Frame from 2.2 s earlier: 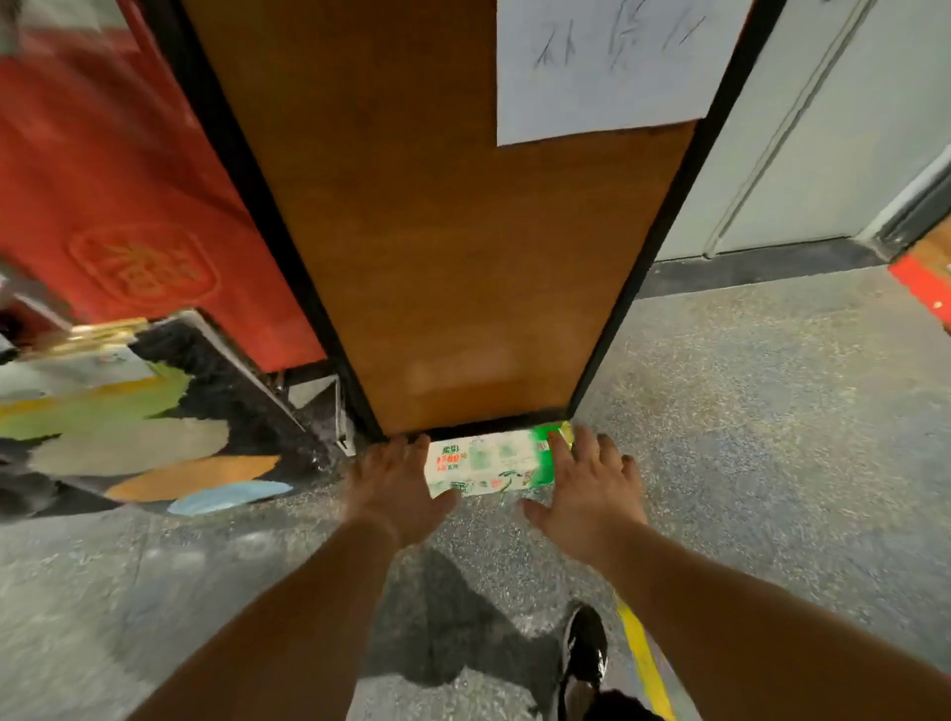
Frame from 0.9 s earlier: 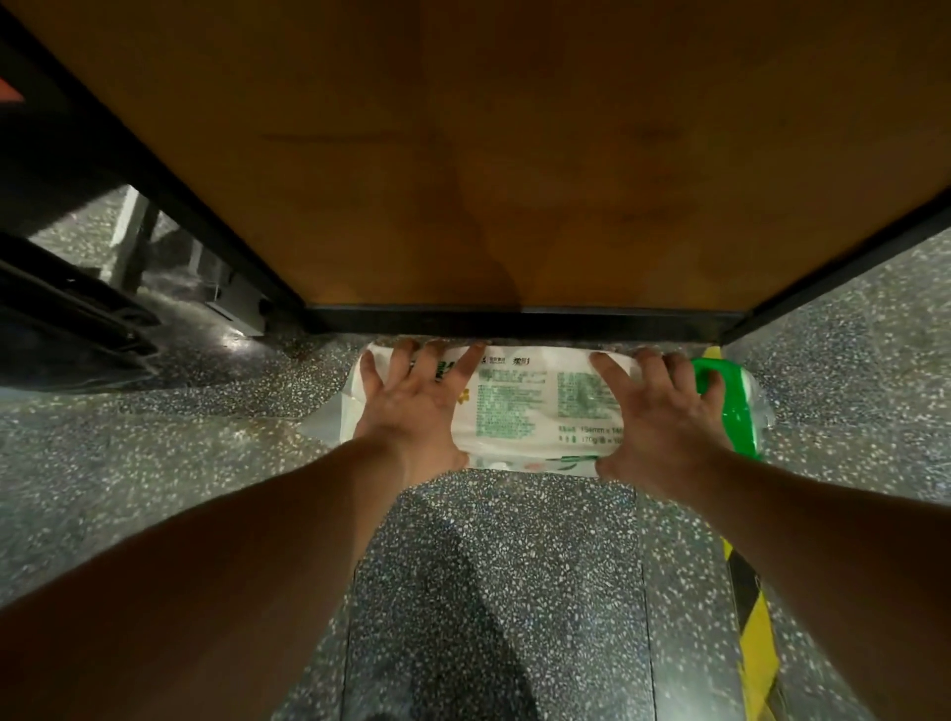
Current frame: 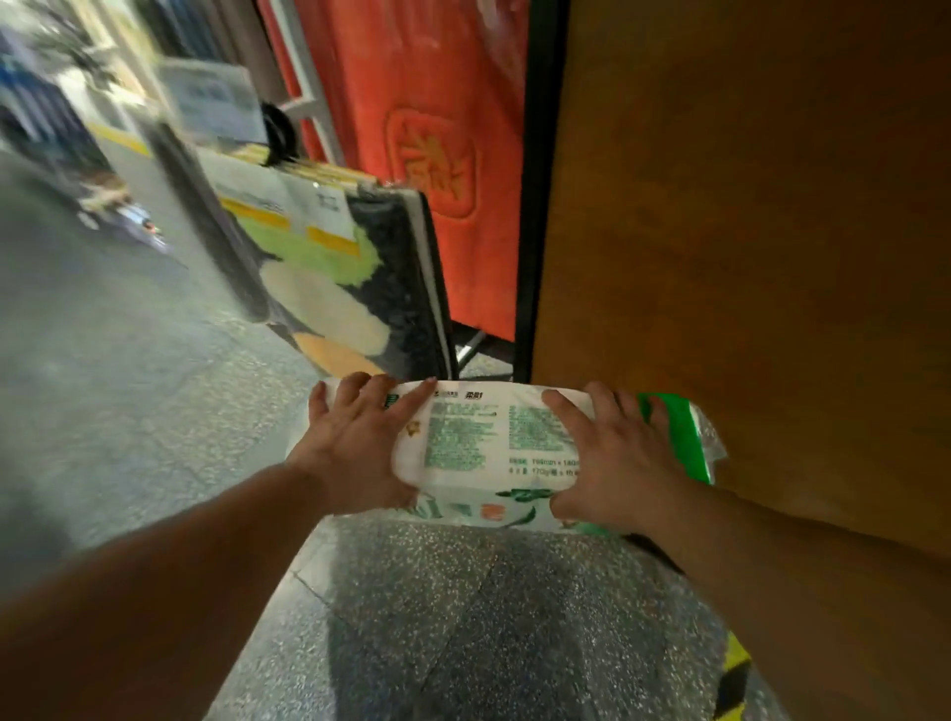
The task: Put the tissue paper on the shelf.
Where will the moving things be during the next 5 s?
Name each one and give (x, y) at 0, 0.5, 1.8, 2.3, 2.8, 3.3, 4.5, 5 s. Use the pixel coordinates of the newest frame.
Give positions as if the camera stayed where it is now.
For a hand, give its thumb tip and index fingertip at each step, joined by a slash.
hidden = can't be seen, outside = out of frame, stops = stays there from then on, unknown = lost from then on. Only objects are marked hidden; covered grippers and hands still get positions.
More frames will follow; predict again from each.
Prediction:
white and green tissue pack: (505, 450) outside hidden hidden hidden hidden hidden hidden
left hand: (424, 494)/(428, 370) outside unknown
right hand: (544, 503)/(549, 384) outside unknown

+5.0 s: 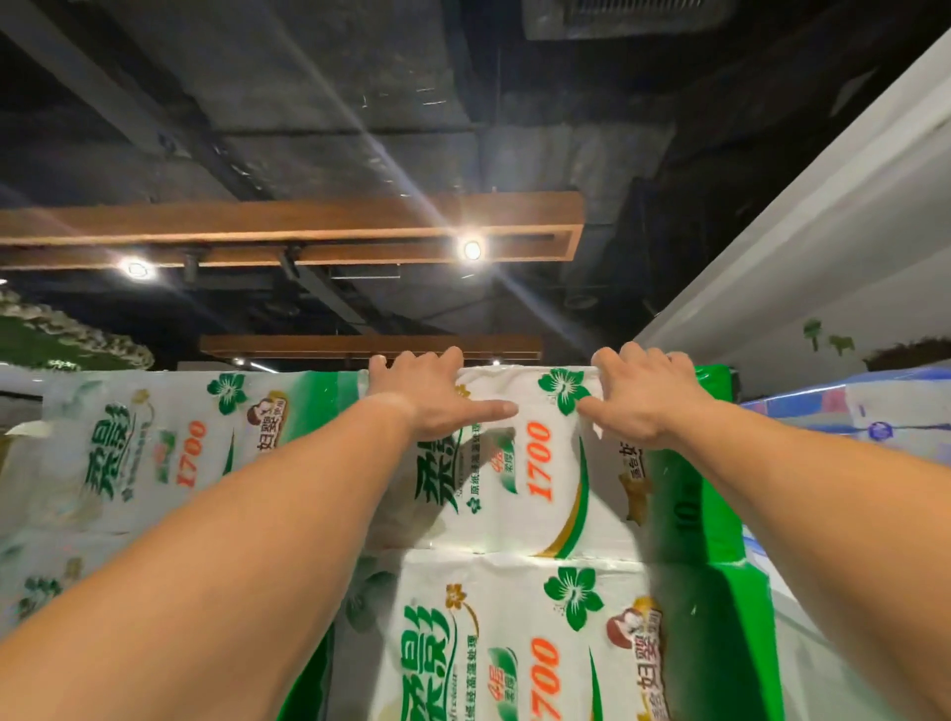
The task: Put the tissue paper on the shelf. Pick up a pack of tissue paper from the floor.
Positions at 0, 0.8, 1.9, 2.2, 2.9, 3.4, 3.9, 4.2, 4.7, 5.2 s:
white and green tissue pack: (547, 464) (528, 458) hidden hidden hidden hidden (496, 450) stops
left hand: (515, 409)/(458, 379) (470, 499)/(421, 410) unknown
right hand: (570, 395)/(597, 372) (501, 488)/(535, 423) unknown

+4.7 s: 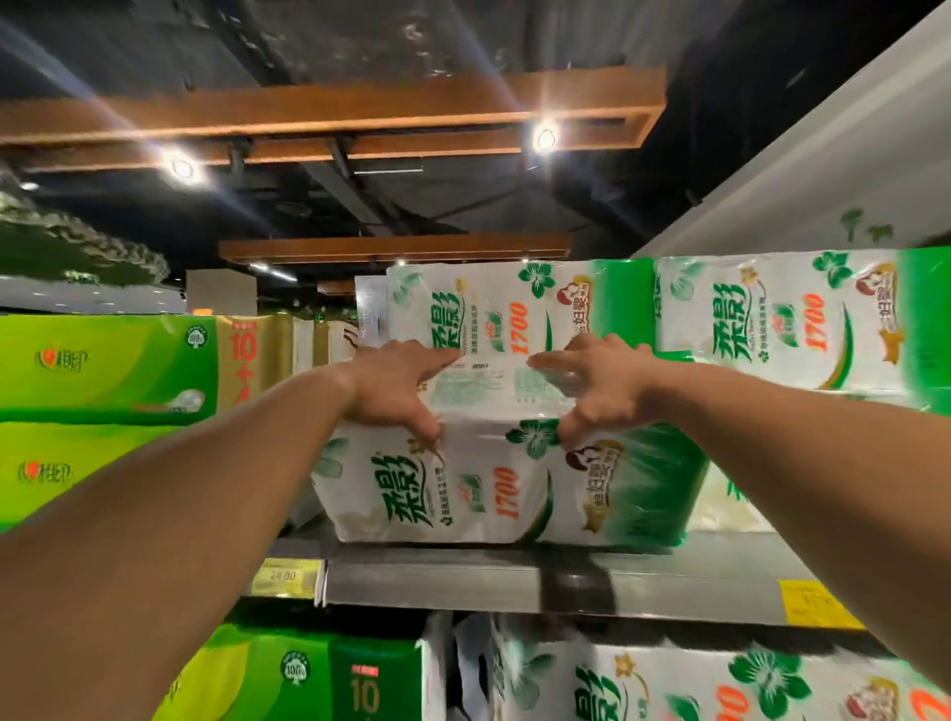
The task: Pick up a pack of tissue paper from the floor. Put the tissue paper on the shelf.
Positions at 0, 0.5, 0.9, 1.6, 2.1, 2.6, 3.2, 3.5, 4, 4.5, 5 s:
white and green tissue pack: (508, 453) (510, 476) (500, 474) hidden hidden hidden hidden hidden (491, 479) stops
white and green tissue pack: outside outside outside outside outside outside outside outside outside outside (950, 476)
left hand: (442, 444)/(465, 351) (474, 459)/(467, 394) (507, 470)/(489, 366) outside outside outside outside outside outside/(889, 653) outside (855, 434)/(833, 372)
right hand: (559, 440)/(528, 355) (533, 454)/(541, 385) (534, 461)/(540, 375) outside outside outside outside outside outside outside outside/(919, 372)

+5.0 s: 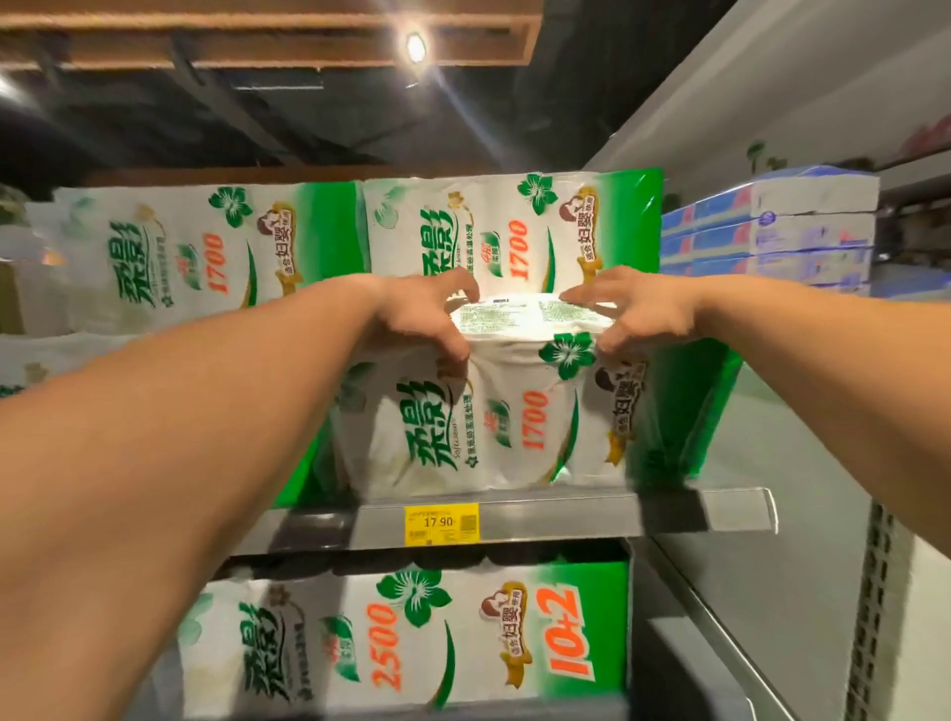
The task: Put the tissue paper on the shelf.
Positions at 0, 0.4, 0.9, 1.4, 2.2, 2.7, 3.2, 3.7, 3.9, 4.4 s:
white and green tissue pack: (532, 398) (525, 406) (496, 414) (432, 505) stops
left hand: (456, 362)/(475, 300) (470, 362)/(450, 307) (424, 377)/(417, 328) (330, 716)/(345, 652) outside outside outside outside outside outside/(14, 585)
right hand: (598, 350)/(563, 297) (568, 350)/(570, 303) (474, 410)/(487, 353) outside/(428, 674) outside outside outside outside outside outside/(179, 561)

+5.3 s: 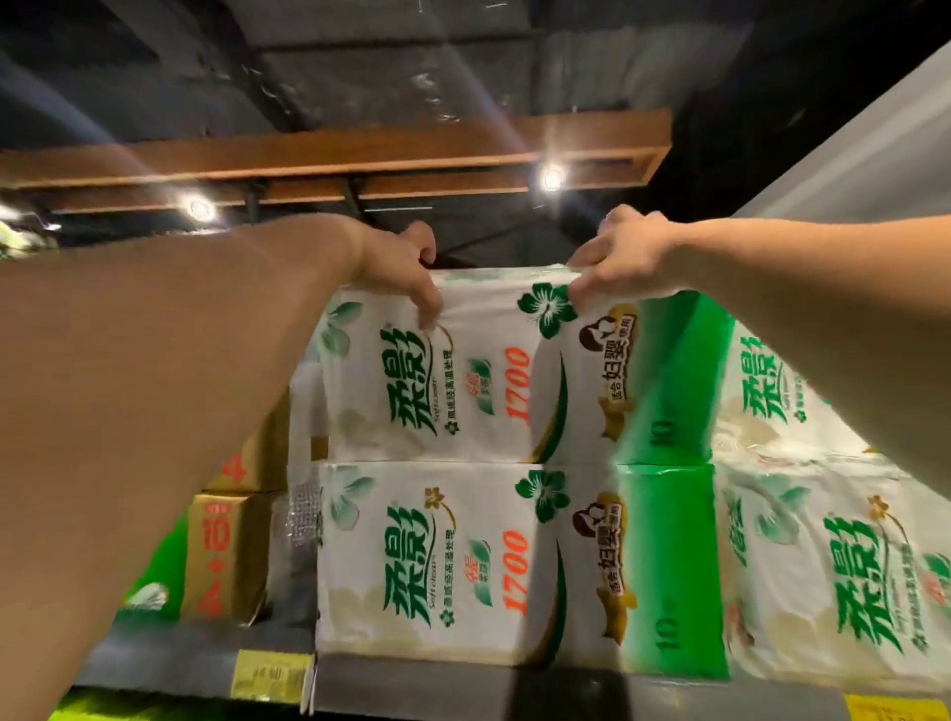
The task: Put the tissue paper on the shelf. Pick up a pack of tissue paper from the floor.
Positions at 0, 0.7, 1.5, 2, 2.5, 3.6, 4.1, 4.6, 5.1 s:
white and green tissue pack: (520, 367) (530, 382) (540, 388) stops
left hand: (431, 329)/(433, 267) (465, 356)/(441, 301) outside/(746, 598) outside outside unknown
right hand: (567, 300)/(564, 276) (560, 325)/(579, 289) outside/(886, 656) outside outside unknown

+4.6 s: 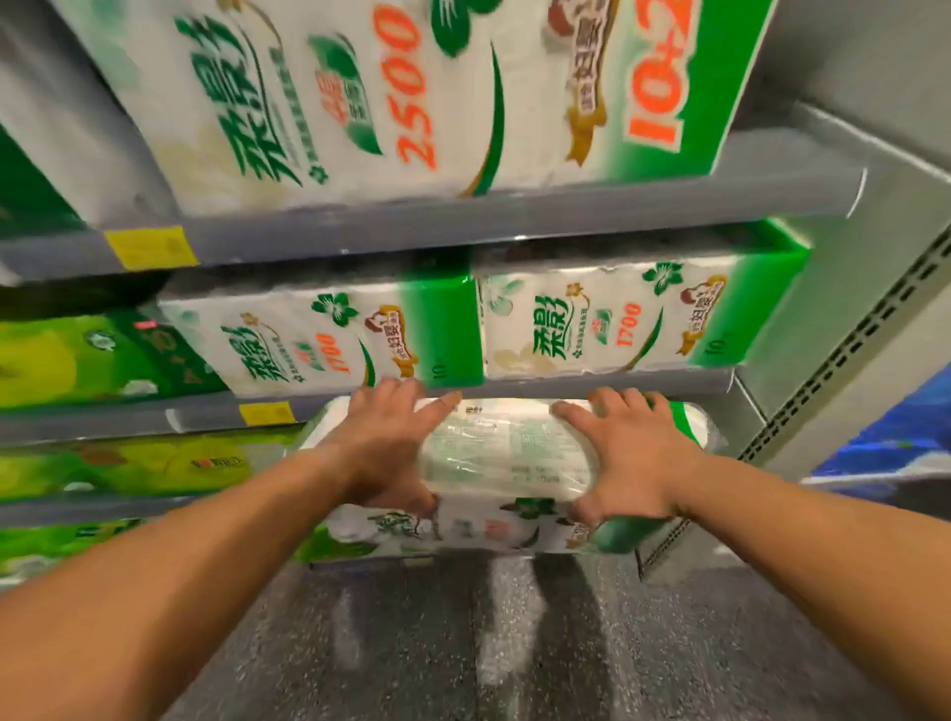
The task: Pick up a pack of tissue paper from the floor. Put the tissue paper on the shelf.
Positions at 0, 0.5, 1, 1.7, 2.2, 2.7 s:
white and green tissue pack: (502, 476) outside hidden hidden hidden hidden
left hand: (442, 506)/(458, 386) outside unknown
right hand: (561, 514)/(552, 400) outside unknown

